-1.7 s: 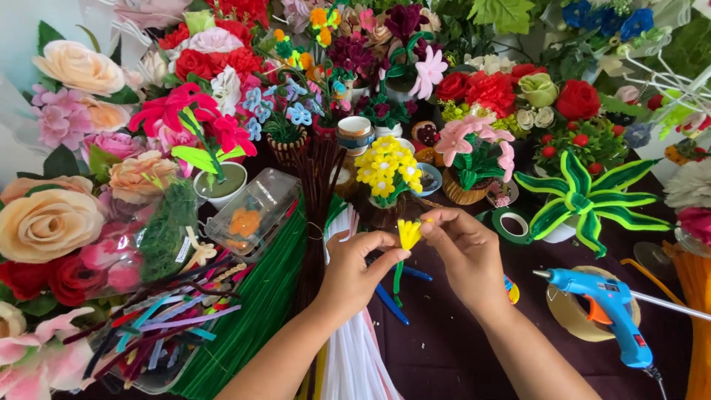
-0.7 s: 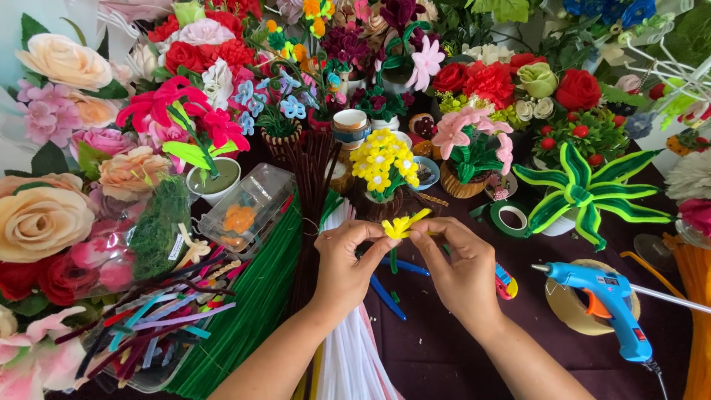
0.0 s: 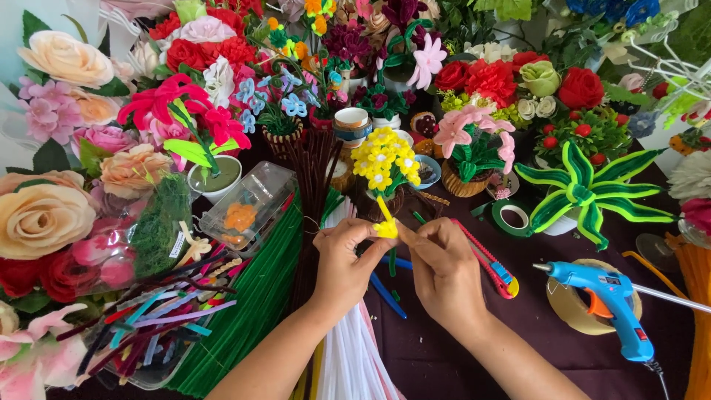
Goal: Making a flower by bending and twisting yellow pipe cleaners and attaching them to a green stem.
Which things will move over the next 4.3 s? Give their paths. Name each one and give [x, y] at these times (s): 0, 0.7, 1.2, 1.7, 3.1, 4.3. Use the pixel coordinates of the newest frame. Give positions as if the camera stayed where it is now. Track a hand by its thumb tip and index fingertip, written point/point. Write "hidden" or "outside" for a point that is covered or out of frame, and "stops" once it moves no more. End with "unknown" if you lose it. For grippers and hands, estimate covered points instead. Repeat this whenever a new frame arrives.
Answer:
yellow pipe cleaner flower with green stem: [388, 230] [406, 234] [390, 229] [395, 233] [392, 234] [386, 230]
left hand: [395, 238]/[388, 238] [405, 249]/[402, 244] [399, 238]/[401, 240] [390, 238]/[387, 235] [390, 240]/[390, 236] [392, 227]/[396, 226]
right hand: [415, 241]/[397, 230] [415, 237]/[415, 228] [413, 246]/[419, 243] [434, 227]/[417, 222] [401, 249]/[401, 250] [391, 262]/[389, 266]

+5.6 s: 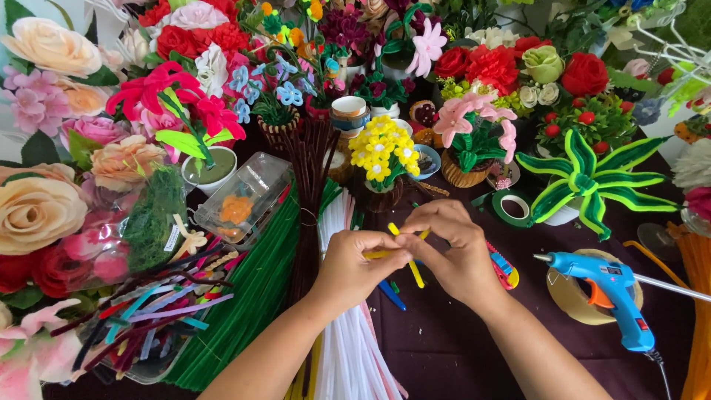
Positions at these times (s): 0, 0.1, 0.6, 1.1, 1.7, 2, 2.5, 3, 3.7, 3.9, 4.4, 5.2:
yellow pipe cleaner flower with green stem: [402, 243] [404, 242] [396, 228] [403, 240] [394, 232] [384, 225] [386, 221] [379, 216] [390, 221] [382, 217] [379, 218] [397, 234]
left hand: [414, 254]/[411, 246] [409, 247]/[412, 244] [398, 228]/[401, 223] [409, 245]/[408, 247] [399, 234]/[399, 234] [393, 223]/[392, 225] [382, 213]/[386, 226] [382, 215]/[377, 210] [391, 226]/[390, 212] [384, 219]/[381, 206] [380, 220]/[375, 209] [404, 235]/[402, 226]
right hand: [400, 239]/[403, 232] [406, 227]/[403, 227] [412, 227]/[409, 214] [417, 230]/[413, 222] [412, 227]/[407, 224] [418, 218]/[431, 197] [402, 225]/[405, 214] [395, 237]/[394, 238] [415, 216]/[415, 217] [417, 212]/[420, 203] [387, 236]/[384, 261] [430, 216]/[413, 211]

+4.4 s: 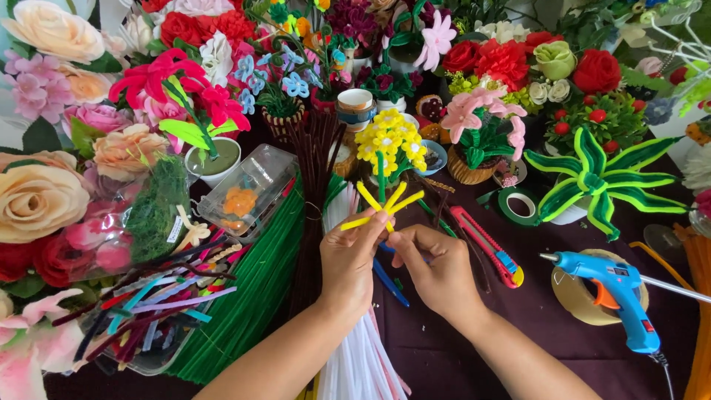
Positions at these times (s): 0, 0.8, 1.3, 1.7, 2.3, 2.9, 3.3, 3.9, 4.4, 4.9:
yellow pipe cleaner flower with green stem: [384, 214] [403, 231] [413, 247] [412, 245] [410, 242] [414, 238] [411, 233] [405, 228] [409, 230] [401, 229]
left hand: [386, 217]/[380, 205] [410, 233]/[408, 223] [414, 251]/[417, 246] [417, 242]/[418, 247] [411, 241]/[416, 239] [416, 251]/[420, 236] [410, 242]/[414, 231] [409, 233]/[412, 226] [410, 237]/[411, 228] [401, 234]/[401, 233]
right hand: [393, 234]/[390, 259] [437, 214]/[419, 208] [437, 240]/[426, 245] [431, 259]/[424, 256] [415, 255]/[417, 244] [417, 249]/[419, 238] [423, 229]/[421, 220] [418, 229]/[414, 230] [419, 237]/[421, 245] [420, 228]/[412, 234]

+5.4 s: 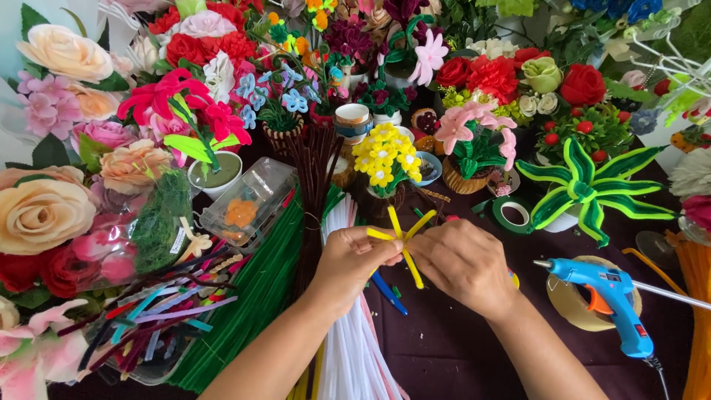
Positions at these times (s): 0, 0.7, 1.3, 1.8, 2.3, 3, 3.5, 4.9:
left hand: [406, 246]/[408, 239] [402, 245]/[407, 232] [403, 247]/[406, 237] [398, 236]/[399, 226] [395, 238]/[399, 228] [393, 232]/[400, 221] [404, 240]/[408, 230] [400, 241]/[400, 228]

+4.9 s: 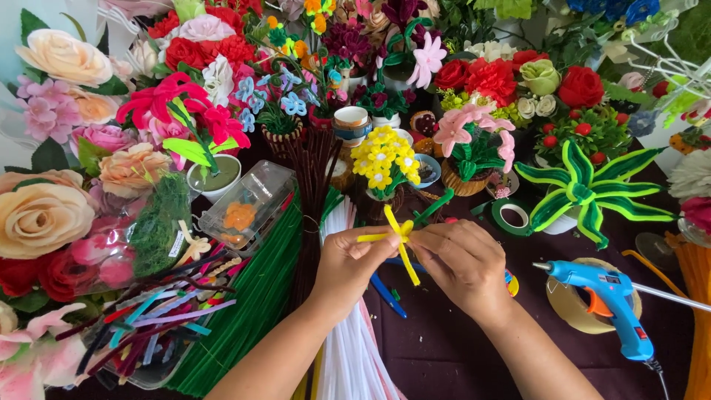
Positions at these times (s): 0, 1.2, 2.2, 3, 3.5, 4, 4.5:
left hand: [398, 242]/[399, 230] [389, 235]/[390, 239] [392, 233]/[393, 236] [383, 222]/[391, 229] [393, 237]/[400, 225] [394, 235]/[399, 224] [404, 244]/[405, 230]

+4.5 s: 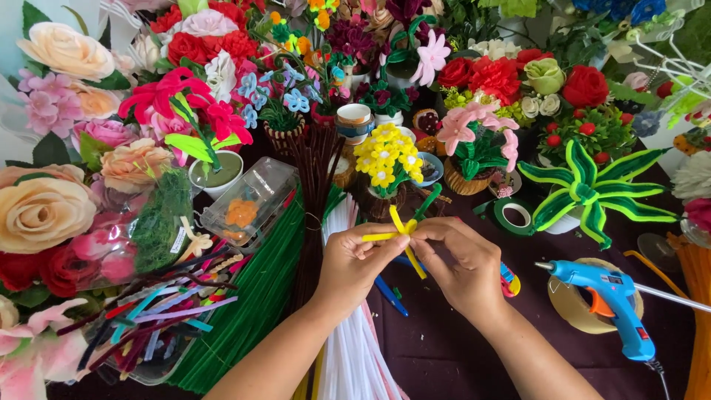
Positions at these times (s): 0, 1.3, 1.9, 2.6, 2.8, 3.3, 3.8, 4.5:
right hand: [412, 235]/[413, 237] [414, 238]/[414, 248] [418, 237]/[407, 240] [412, 241]/[410, 252] [411, 237]/[405, 248] [419, 232]/[414, 243] [424, 225]/[415, 216] [408, 237]/[401, 230]

